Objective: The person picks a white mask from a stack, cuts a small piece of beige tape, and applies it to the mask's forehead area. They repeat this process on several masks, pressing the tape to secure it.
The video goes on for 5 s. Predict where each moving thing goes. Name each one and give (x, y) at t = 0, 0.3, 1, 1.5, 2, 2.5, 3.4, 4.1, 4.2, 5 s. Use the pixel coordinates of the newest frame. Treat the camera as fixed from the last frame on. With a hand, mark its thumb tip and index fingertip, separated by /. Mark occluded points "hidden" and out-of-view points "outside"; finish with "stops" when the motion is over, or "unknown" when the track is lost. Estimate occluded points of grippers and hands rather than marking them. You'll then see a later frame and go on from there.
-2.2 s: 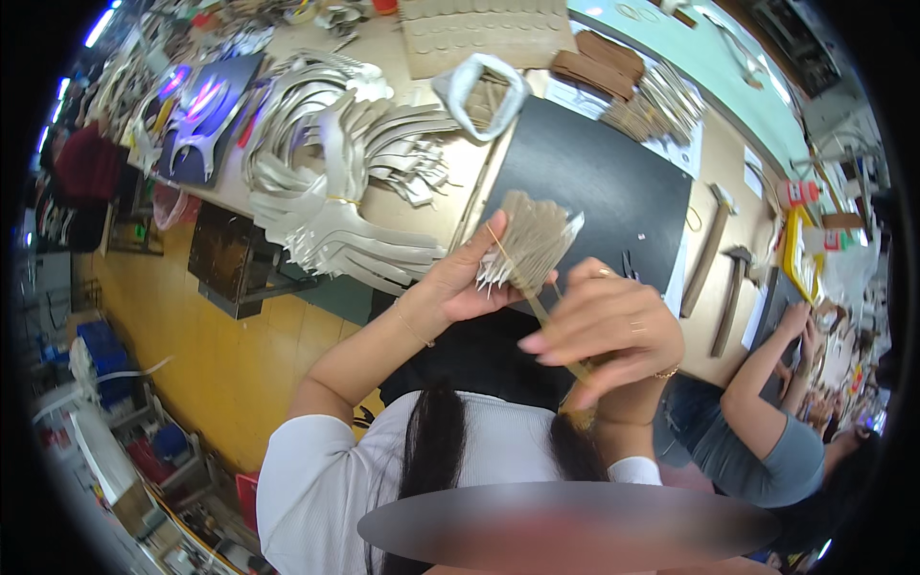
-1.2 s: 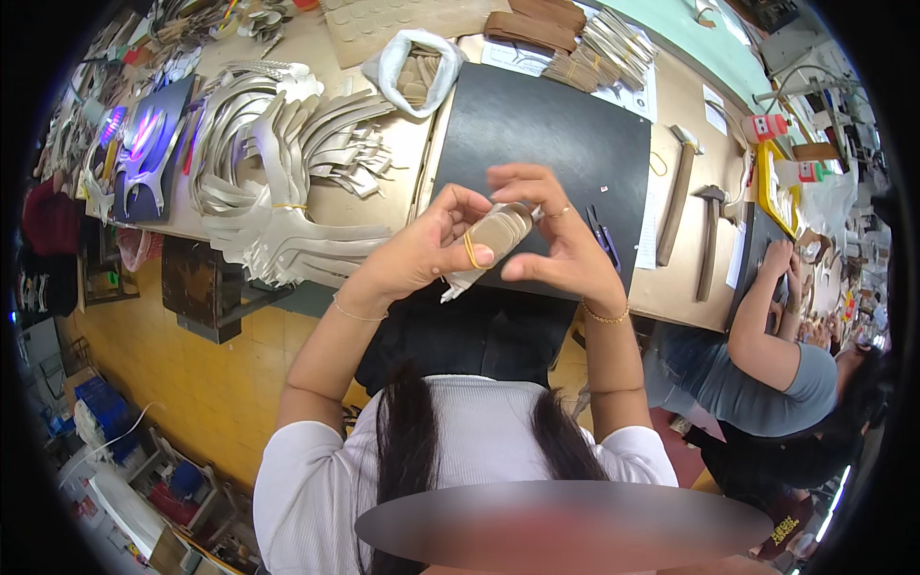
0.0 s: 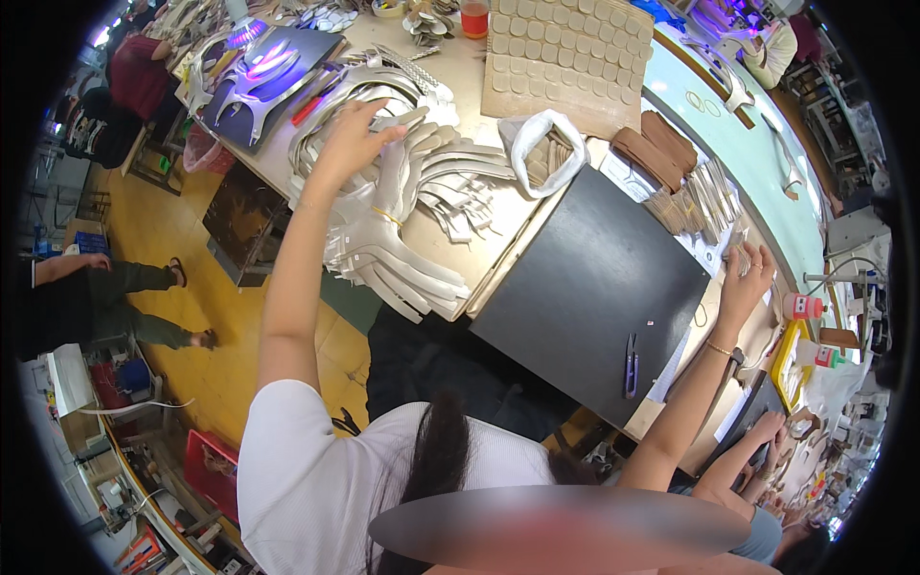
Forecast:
banded stack of white mask-shaped cutouts: (388, 210) (388, 210) (387, 191) (391, 197) (390, 199) (388, 198) (383, 198) stops
small beige oval patch: hidden hidden (412, 131) (423, 118) (483, 88) (443, 102) (392, 111) (388, 121) (388, 121) (428, 87)
left hand: (406, 131)/(386, 102) (400, 133)/(398, 104) (385, 129)/(396, 106) (394, 128)/(401, 119) (384, 125)/(388, 114) (379, 113)/(385, 101) (370, 141)/(377, 101) (366, 149)/(366, 88) (366, 148)/(365, 86) (364, 138)/(362, 84)
right hand: (735, 249)/(746, 244) (652, 205)/(659, 192) (405, 151)/(423, 125) (433, 127)/(438, 118) (510, 79)/(498, 85) (474, 89)/(462, 101) (411, 132)/(404, 116) (403, 133)/(398, 123) (403, 131)/(399, 121) (429, 107)/(433, 98)

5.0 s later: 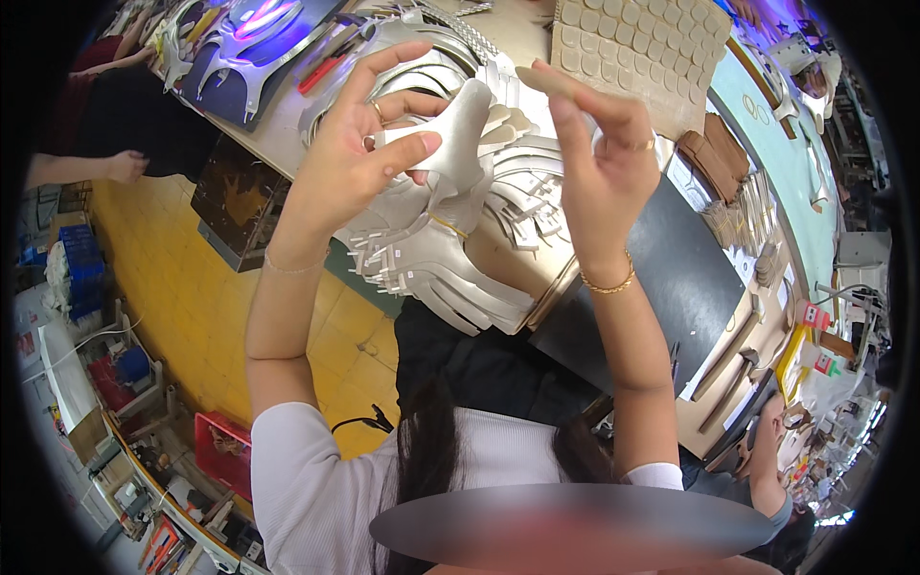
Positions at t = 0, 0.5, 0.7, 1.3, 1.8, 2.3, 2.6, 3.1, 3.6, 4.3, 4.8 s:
banded stack of white mask-shaped cutouts: (453, 213) (452, 214) (452, 215) (452, 216) (453, 218) (450, 184) stops
small beige oval patch: (540, 81) (550, 86) (446, 152) (472, 118) (451, 142) (590, 147) (634, 253) (626, 299) (674, 268) (679, 272) (662, 278)
left hand: (441, 140)/(428, 54) (430, 135)/(414, 62) (435, 140)/(420, 62) (438, 149)/(417, 51) (436, 143)/(412, 51) (511, 140)/(514, 110) (626, 246)/(619, 244) (623, 299)/(619, 295) (672, 267)/(666, 263) (676, 279)/(671, 274) (659, 276)/(658, 273)
right hand: (541, 109)/(547, 97) (544, 113)/(555, 101) (481, 166)/(471, 161) (500, 135)/(502, 121) (476, 162)/(475, 155) (636, 165)/(618, 150) (676, 272)/(660, 254) (668, 330)/(666, 309) (677, 368)/(680, 349) (801, 338)/(801, 328) (821, 324)/(821, 321)

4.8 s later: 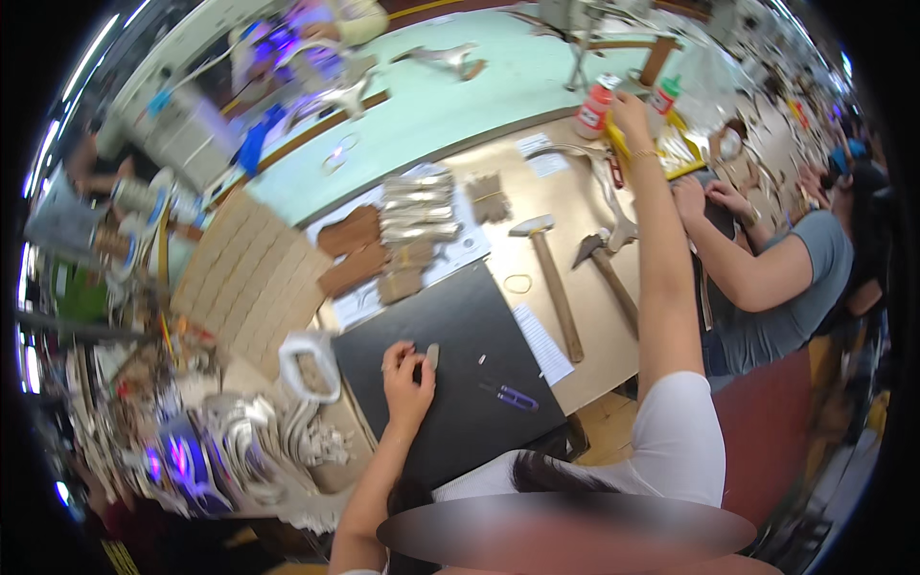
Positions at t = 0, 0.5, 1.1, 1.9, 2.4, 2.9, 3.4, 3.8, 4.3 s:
small beige oval patch: (433, 355) (423, 380) (420, 385) (423, 389) (425, 374) (442, 361) stops
roll of beige tape: hidden hidden hidden hidden hidden (568, 200) (443, 436) (439, 422) (448, 452)
left hand: (426, 361)/(423, 361) (416, 386)/(411, 384) (420, 389)/(415, 382) (424, 395)/(421, 383) (417, 377)/(410, 377) (407, 363)/(396, 347) (424, 454)/(399, 420) (396, 426)/(420, 422) (403, 493)/(387, 432)
right hand: (612, 97)/(613, 92) (636, 70)/(637, 68) (646, 76)/(648, 79) (660, 52)/(666, 55) (647, 53)/(648, 56) (597, 192)/(586, 167) (467, 434)/(444, 391) (465, 475)/(450, 421) (477, 453)/(467, 432)

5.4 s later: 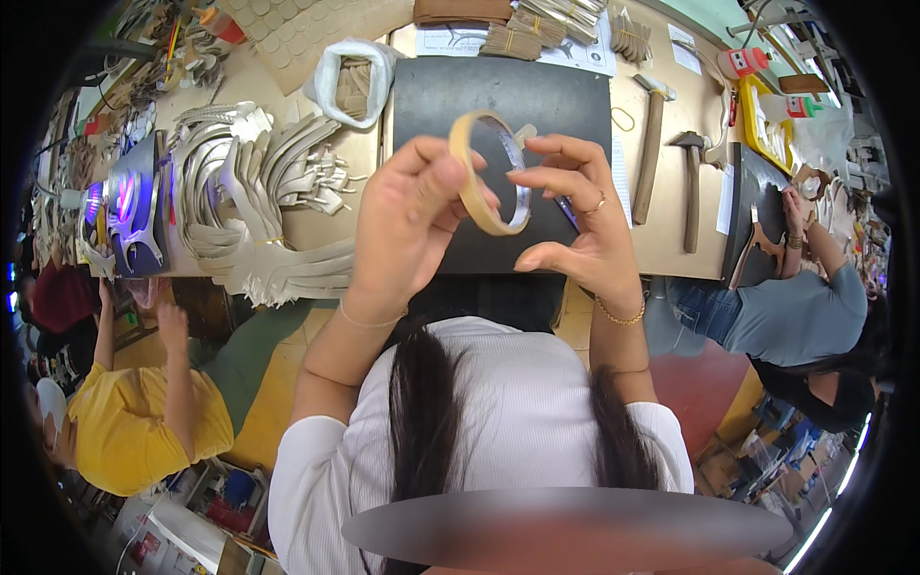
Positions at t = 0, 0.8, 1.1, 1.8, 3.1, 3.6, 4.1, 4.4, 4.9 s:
roll of beige tape: (490, 172) (515, 183) (504, 174) (487, 174) (479, 188) (479, 187) (440, 95) stops
short strip of beige tape: hidden hidden hidden hidden (510, 221) (494, 215) (544, 147) (528, 138) (521, 140)
left hand: (446, 168)/(470, 166) (474, 203)/(468, 167) (517, 237)/(510, 218) (515, 241)/(517, 221) (488, 224)/(498, 206) (477, 208)/(486, 195) (466, 126)/(462, 107) (510, 188)/(516, 154) (517, 192)/(519, 155)
right hand: (517, 251)/(525, 179) (539, 227)/(537, 201) (539, 203)/(569, 145) (521, 219)/(530, 197) (523, 228)/(534, 208) (509, 235)/(515, 232) (559, 146)/(562, 145) (532, 127)/(545, 129) (524, 133)/(537, 132)

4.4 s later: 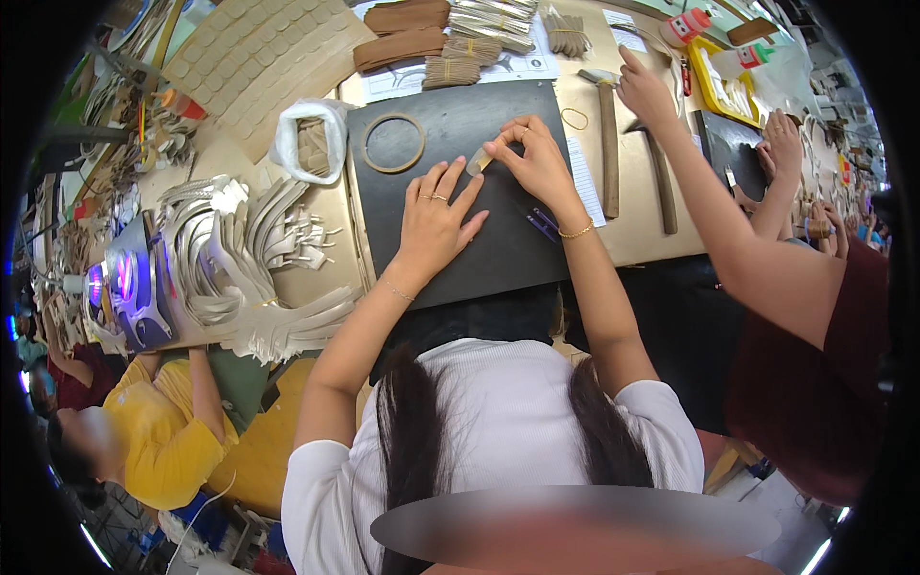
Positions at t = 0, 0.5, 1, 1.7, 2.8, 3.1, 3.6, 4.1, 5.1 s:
short strip of beige tape: (486, 160) (480, 163) (476, 169) (491, 159) (477, 173) (482, 159) (477, 172) (487, 153) (498, 145)
right hand: (487, 149)/(500, 147) (481, 156)/(494, 151) (481, 160)/(486, 155) (491, 147)/(504, 146) (480, 163)/(486, 156) (492, 146)/(496, 145) (477, 165)/(483, 156) (484, 148)/(493, 140) (493, 148)/(499, 144)

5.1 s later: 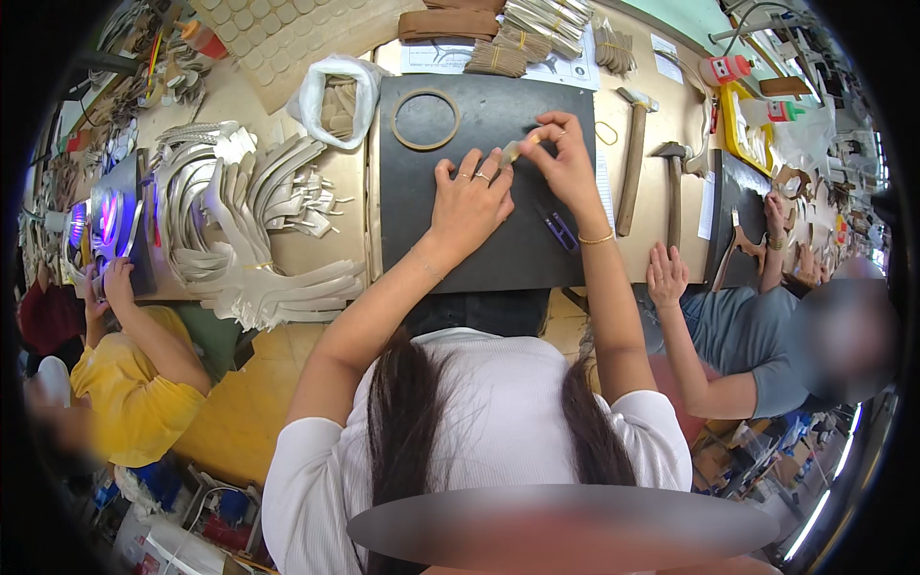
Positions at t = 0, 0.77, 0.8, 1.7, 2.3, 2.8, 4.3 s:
small beige oval patch: (509, 154) (493, 201) (492, 198) (491, 216) (464, 210) (455, 229) hidden
short strip of beige tape: (529, 142) (499, 197) (497, 194) (575, 142) (577, 136) (348, 184) (245, 239)
left hand: (504, 191)/(507, 171) (486, 167)/(499, 178) (481, 163)/(498, 181) (473, 191)/(474, 205) (471, 172)/(461, 173) (231, 236)/(228, 240) (286, 292)/(243, 236)
right hand: (523, 145)/(529, 142) (511, 180)/(519, 170) (505, 187)/(513, 176) (523, 205)/(579, 152) (537, 182)/(584, 152) (344, 236)/(336, 183) (313, 307)/(263, 228)

